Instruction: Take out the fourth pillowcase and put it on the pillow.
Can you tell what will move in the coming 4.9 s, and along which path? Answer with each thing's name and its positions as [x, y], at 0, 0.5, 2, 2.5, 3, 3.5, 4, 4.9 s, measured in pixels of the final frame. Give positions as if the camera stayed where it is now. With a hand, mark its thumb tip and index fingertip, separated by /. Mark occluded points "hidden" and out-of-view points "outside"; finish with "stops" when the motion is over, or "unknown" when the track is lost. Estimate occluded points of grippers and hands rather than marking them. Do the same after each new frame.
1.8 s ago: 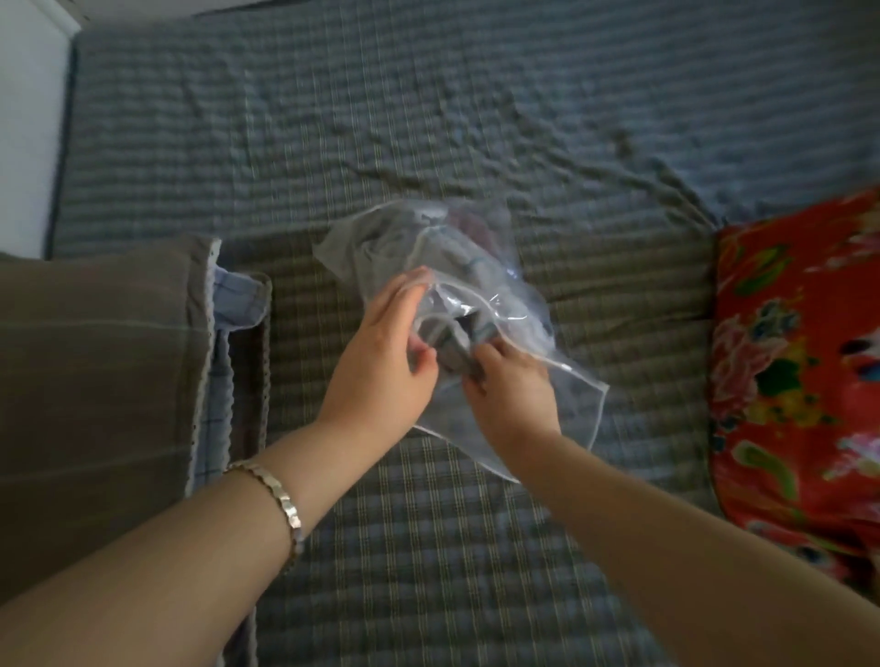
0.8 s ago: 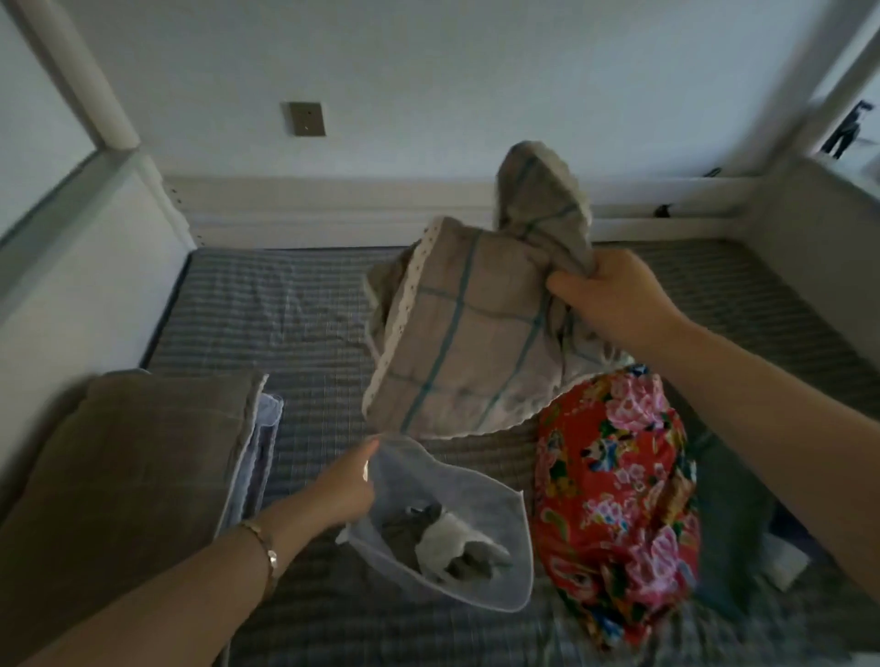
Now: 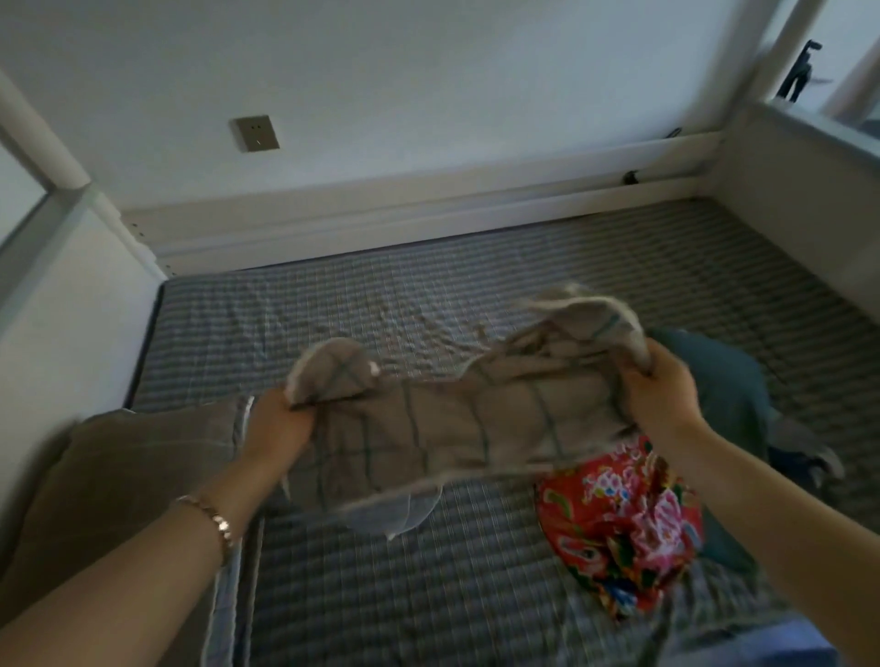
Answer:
grey plaid pillowcase: [461, 419] [489, 438] [430, 431] [438, 481] [468, 521] [488, 472] [515, 470] [535, 528]
left hand: [316, 398]/[319, 396] [334, 387]/[353, 396] [375, 359]/[418, 360] [421, 408]/[452, 421] [470, 454]/[474, 404] [475, 407]/[486, 407] [404, 500]/[471, 480] [478, 504]/[530, 454]
right hand: [617, 361]/[605, 361] [613, 381]/[615, 387] [514, 458]/[562, 482] [501, 461]/[500, 452] [458, 442]/[449, 436] [555, 419]/[555, 401] [571, 376]/[566, 395] [555, 466]/[581, 421]

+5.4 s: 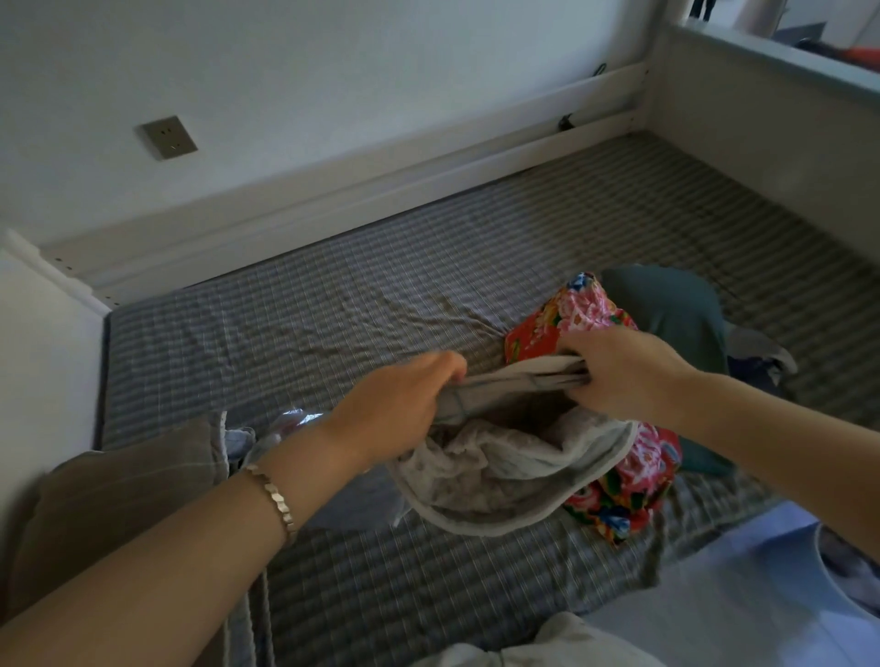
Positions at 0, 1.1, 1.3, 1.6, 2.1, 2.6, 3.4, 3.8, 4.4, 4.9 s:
grey plaid pillowcase: [512, 447] [429, 439] [439, 413] [470, 432] [505, 423] [514, 411] [542, 415] [541, 395] [538, 391] [524, 397]
red floral pillow: [612, 433] [612, 433] [612, 433] [612, 433] [612, 433] [582, 336] [618, 324] [608, 328] [597, 333] [599, 336]
left hand: [431, 387]/[461, 375] [338, 402]/[354, 360] [367, 395]/[365, 349] [451, 428]/[454, 390] [463, 420]/[479, 399] [473, 401]/[467, 368] [562, 333]/[541, 357] [549, 353]/[543, 344] [540, 355]/[533, 349] [494, 355]/[491, 354]
right hand: [560, 382]/[567, 378] [482, 478]/[489, 431] [483, 450]/[497, 406] [489, 467]/[498, 436] [536, 382]/[529, 375] [563, 359]/[623, 355] [661, 334]/[659, 330] [555, 368]/[599, 338] [574, 365]/[596, 332] [589, 360]/[617, 341]

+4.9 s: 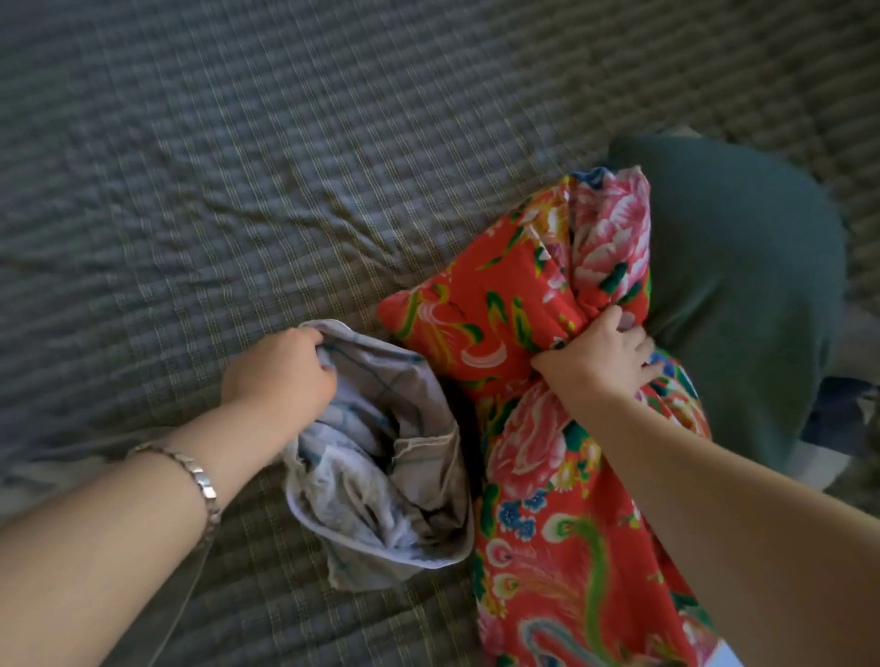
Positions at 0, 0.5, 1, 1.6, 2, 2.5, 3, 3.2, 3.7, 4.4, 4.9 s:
grey plaid pillowcase: [378, 454] [315, 477] [235, 389] [126, 567] [181, 657] [393, 420] [492, 407] [581, 408] [552, 419] [533, 415] [501, 379]
red floral pillow: [564, 419] [615, 431] outside outside outside [469, 652] [505, 562] [521, 543] [519, 581] [544, 583] [567, 590]
left hand: [323, 350]/[326, 338] [184, 423]/[197, 349] [161, 460]/[189, 375] outside/[261, 512] outside [119, 649]/[115, 572] outside [263, 470]/[246, 438] [434, 413]/[434, 416] [336, 505]/[295, 533] [454, 475]/[422, 508]
right hand: [539, 362]/[606, 324] [652, 434]/[667, 397] outside outside outside [505, 656]/[511, 630] [551, 553]/[600, 587] [572, 577]/[616, 594] outside/[609, 614] [640, 609]/[691, 622] [458, 573]/[636, 434]

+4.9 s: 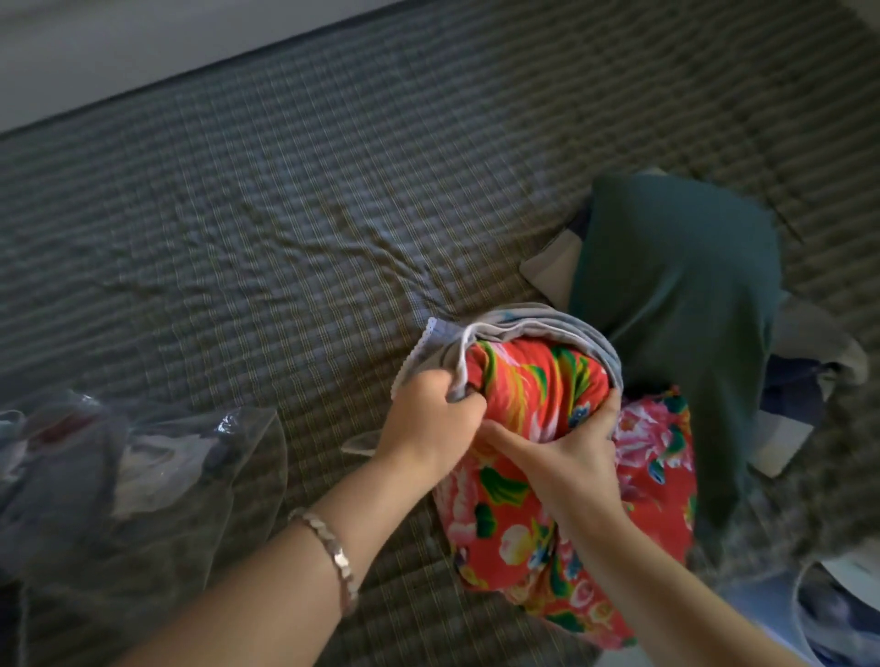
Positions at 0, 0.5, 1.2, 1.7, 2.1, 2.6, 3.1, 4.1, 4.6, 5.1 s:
grey plaid pillowcase: [502, 330] [449, 361] [464, 381] [502, 362] [459, 372] [439, 430] [433, 453] [451, 425] [480, 406] [438, 406]
red floral pillow: [557, 488] [557, 497] [581, 507] [558, 500] [551, 501] [576, 502] [565, 502] [550, 512] [549, 516] [552, 492]
left hand: [473, 394]/[453, 415] [458, 426]/[433, 452] [516, 462]/[524, 433] [393, 444]/[416, 437] [430, 431]/[441, 451] [469, 525]/[449, 543] [385, 456]/[375, 462] [353, 409]/[364, 416] [397, 434]/[394, 447] [420, 431]/[378, 496]
right hand: [476, 428]/[599, 373] [497, 412]/[551, 363] [515, 408]/[532, 345] [574, 374]/[611, 366] [495, 383]/[530, 377] [493, 466]/[507, 436] [469, 461]/[487, 447] [548, 410]/[533, 403] [572, 408]/[564, 403] [499, 435]/[514, 423]

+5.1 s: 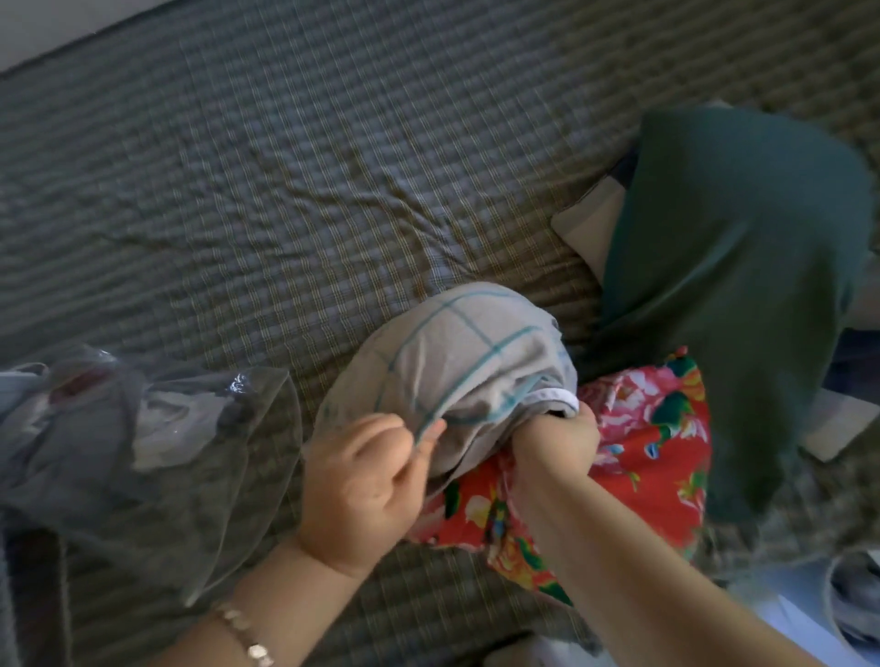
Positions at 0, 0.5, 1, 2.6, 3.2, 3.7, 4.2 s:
grey plaid pillowcase: [454, 378] [359, 362] [358, 375] outside outside outside hidden
red floral pillow: [577, 474] [465, 467] [455, 457] outside hidden hidden outside
left hand: [432, 410]/[383, 480] [305, 430]/[266, 417] [298, 469]/[297, 481] outside unknown
right hand: [521, 411]/[538, 397] [420, 448]/[461, 365] [403, 603]/[447, 454] outside unknown

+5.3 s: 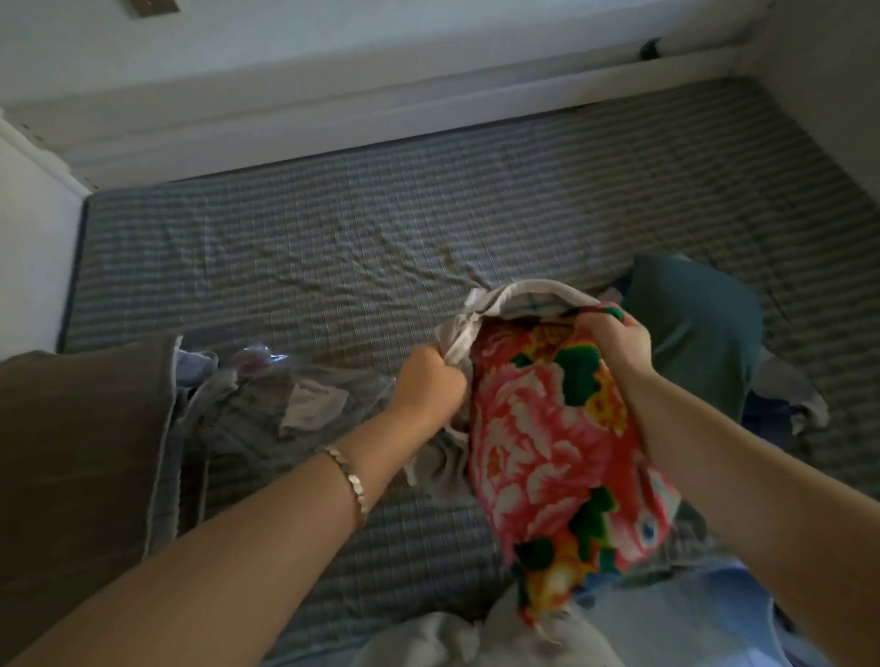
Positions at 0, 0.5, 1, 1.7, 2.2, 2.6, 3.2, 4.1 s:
grey plaid pillowcase: [474, 323] [457, 407] [452, 388] [446, 392] [444, 388] [438, 394] [445, 410] [413, 418]
red floral pillow: [564, 447] [504, 487] [480, 487] [478, 475] [471, 472] [477, 478] [494, 495] [492, 494]
left hand: [453, 362]/[453, 373] [431, 507]/[430, 510] [417, 412]/[414, 414] [411, 409]/[408, 407] [419, 403]/[409, 411] [410, 433]/[405, 439] [444, 368]/[427, 374] [364, 389]/[358, 395]
right hand: [577, 322]/[572, 315] [450, 490]/[457, 485] [459, 416]/[467, 393] [462, 406]/[469, 403] [457, 409]/[459, 405] [441, 428]/[445, 428] [458, 452]/[457, 454] [512, 449]/[515, 455]

